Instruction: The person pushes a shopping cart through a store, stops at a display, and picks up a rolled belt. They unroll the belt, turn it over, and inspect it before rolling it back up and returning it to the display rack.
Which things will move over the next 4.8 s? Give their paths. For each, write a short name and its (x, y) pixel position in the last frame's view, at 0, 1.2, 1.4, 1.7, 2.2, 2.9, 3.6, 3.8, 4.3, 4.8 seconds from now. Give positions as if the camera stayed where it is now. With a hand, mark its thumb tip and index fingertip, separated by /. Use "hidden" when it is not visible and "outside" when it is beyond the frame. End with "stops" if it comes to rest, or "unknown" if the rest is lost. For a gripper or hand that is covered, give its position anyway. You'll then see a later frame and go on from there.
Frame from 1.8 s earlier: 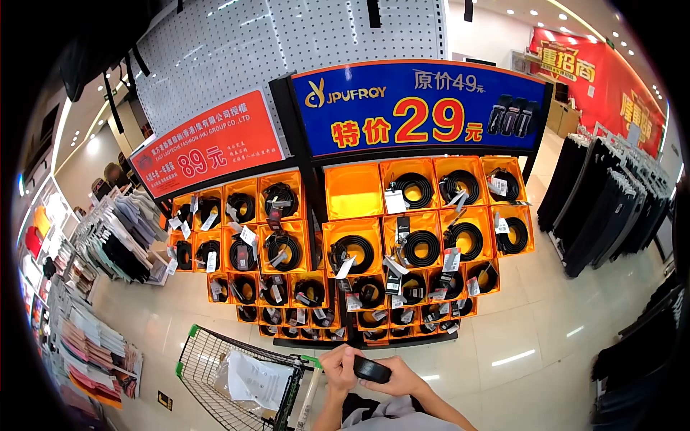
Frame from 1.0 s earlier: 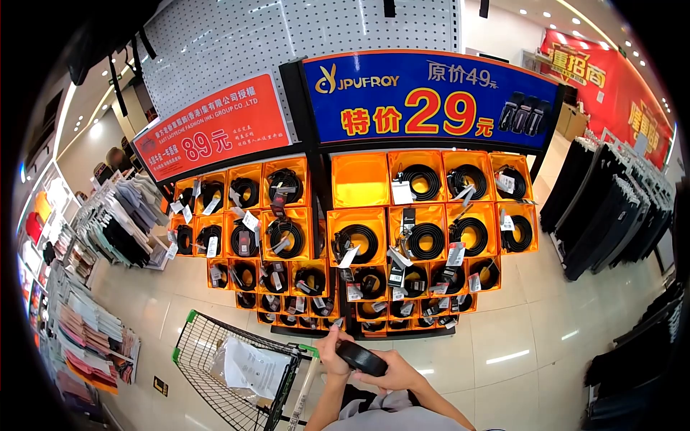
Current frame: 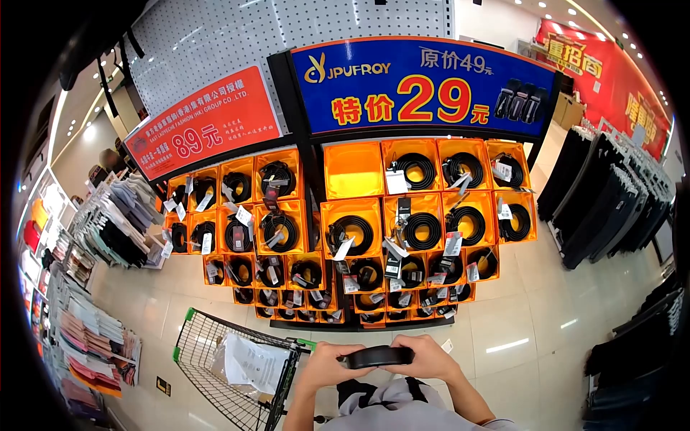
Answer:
rolled black belt: (378, 357) (399, 356) (398, 350) (391, 342) (388, 325) (391, 325) (392, 327) (392, 326) (396, 326) (381, 337)
left hand: (371, 369)/(365, 351) (365, 371)/(365, 352) (372, 365)/(371, 345) (386, 350)/(382, 327) (384, 326)/(382, 316) (381, 343)/(379, 322) (380, 345)/(379, 325) (380, 344)/(380, 324) (384, 342)/(382, 322) (389, 335)/(382, 318)
right hand: (385, 367)/(396, 354) (418, 365)/(433, 352) (416, 361)/(429, 352) (400, 363)/(408, 337) (390, 340)/(392, 323) (391, 336)/(394, 325) (392, 338)/(395, 328) (392, 338)/(395, 327) (395, 337)/(398, 327) (378, 352)/(385, 332)

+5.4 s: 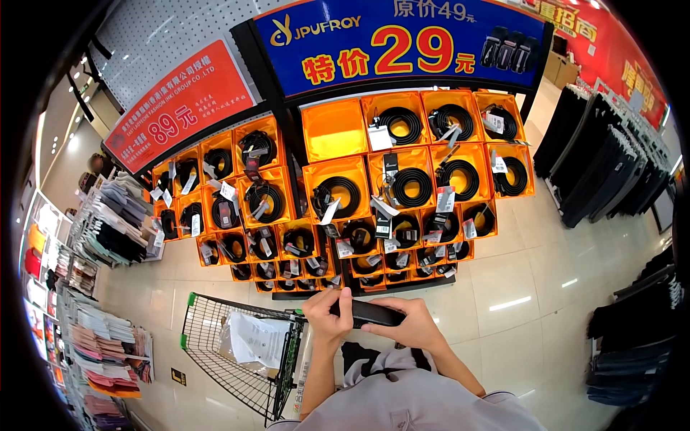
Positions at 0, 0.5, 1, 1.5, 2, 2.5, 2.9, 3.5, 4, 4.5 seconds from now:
rolled black belt: (372, 314) (367, 316) (354, 318) (348, 318) (358, 318) (362, 324) (348, 327) (351, 334) (360, 332) (346, 326)
left hand: (347, 289)/(344, 298) (329, 291)/(339, 299) (295, 286)/(331, 299) (289, 287)/(327, 300) (309, 290)/(340, 296) (339, 300)/(346, 306) (293, 288)/(327, 305) (321, 293)/(338, 309) (341, 304)/(353, 310) (315, 285)/(340, 307)
right hand: (366, 329)/(370, 305) (372, 332)/(378, 307) (354, 337)/(359, 310) (347, 335)/(355, 308) (357, 331)/(362, 308) (356, 337)/(357, 312) (355, 351)/(350, 319) (358, 362)/(356, 338) (362, 353)/(356, 335) (360, 348)/(341, 334)

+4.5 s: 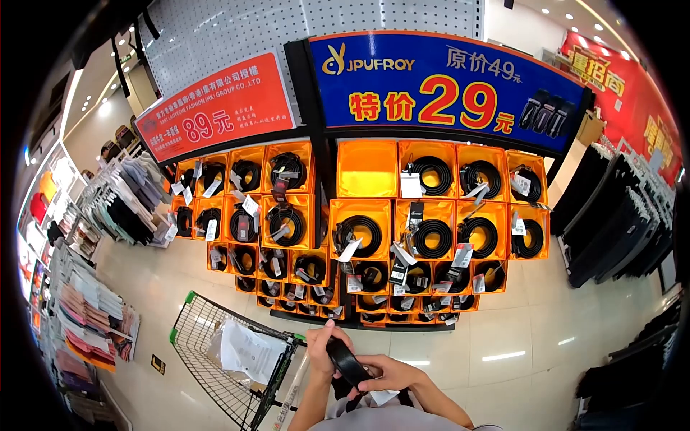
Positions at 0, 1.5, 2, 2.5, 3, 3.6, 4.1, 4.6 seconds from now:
rolled black belt: (348, 364) (356, 345) (380, 351) (387, 373) (390, 358) (401, 347) (386, 239) (368, 166)
left hand: (326, 321)/(345, 344) (337, 318)/(349, 328) (356, 326)/(395, 331) (367, 383)/(408, 353) (386, 384)/(404, 335) (413, 375)/(414, 321) (399, 254)/(382, 202) (377, 188)/(360, 145)
right hand: (358, 386)/(342, 370) (376, 372)/(385, 347) (402, 373)/(406, 345) (414, 387)/(408, 361) (414, 364)/(415, 340) (444, 345)/(444, 333) (407, 249)/(413, 227) (364, 181)/(370, 163)

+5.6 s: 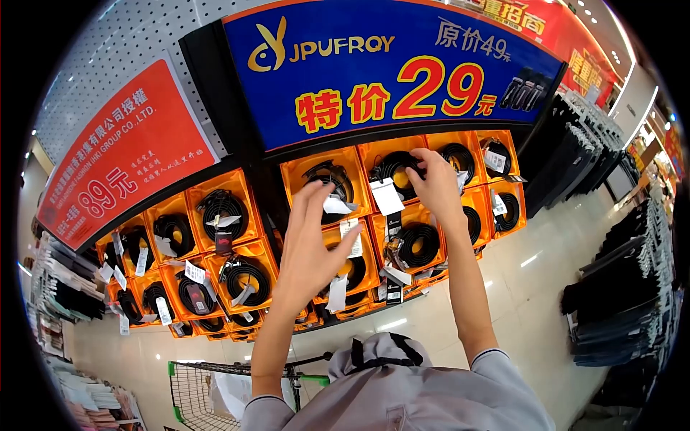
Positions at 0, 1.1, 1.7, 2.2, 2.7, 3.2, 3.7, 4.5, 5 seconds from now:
rolled dark belt with white tag: (400, 176) (438, 208) (415, 383) (446, 357) (426, 371) (400, 387) (390, 401) (375, 397) (371, 404)
left hand: (355, 228)/(331, 185) (394, 328)/(372, 306) (442, 398)/(423, 387) (459, 381)/(446, 367) (432, 398)/(420, 380) (400, 421)/(386, 394) (378, 405)/(376, 399) (343, 403)/(356, 398) (325, 394)/(360, 396)
right hand: (409, 168)/(415, 154) (472, 214)/(473, 198) (453, 382)/(451, 385) (468, 361)/(465, 342) (444, 384)/(438, 374) (403, 412)/(400, 395) (385, 429)/(393, 410) (367, 425)/(368, 405) outside/(376, 424)

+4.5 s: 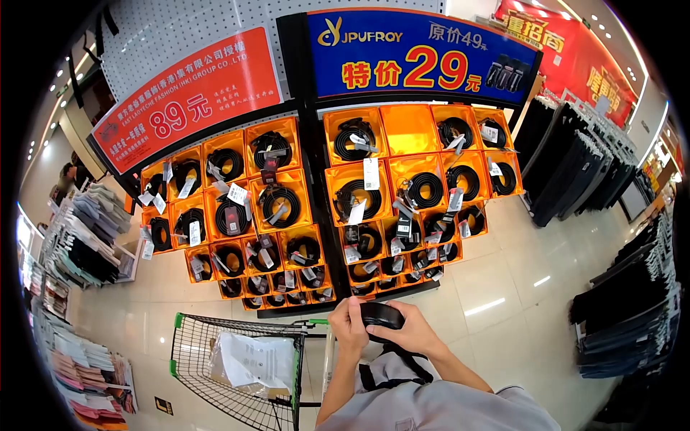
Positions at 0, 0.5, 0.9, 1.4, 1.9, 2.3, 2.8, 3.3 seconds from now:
rolled dark belt with white tag: (381, 317) (378, 322) (368, 325) (381, 311) (400, 301) (413, 299) (392, 307) (388, 315)
left hand: (350, 298)/(363, 305) (334, 290)/(367, 306) (341, 294)/(366, 312) (338, 283)/(352, 302) (339, 287)/(344, 310) (326, 292)/(340, 311) (351, 288)/(369, 302) (362, 290)/(368, 302)
right hand: (371, 330)/(373, 311) (372, 344)/(380, 324) (361, 345)/(370, 325) (376, 325)/(383, 310) (392, 318)/(393, 296) (406, 314)/(408, 293) (386, 322)/(389, 307) (389, 325)/(392, 306)

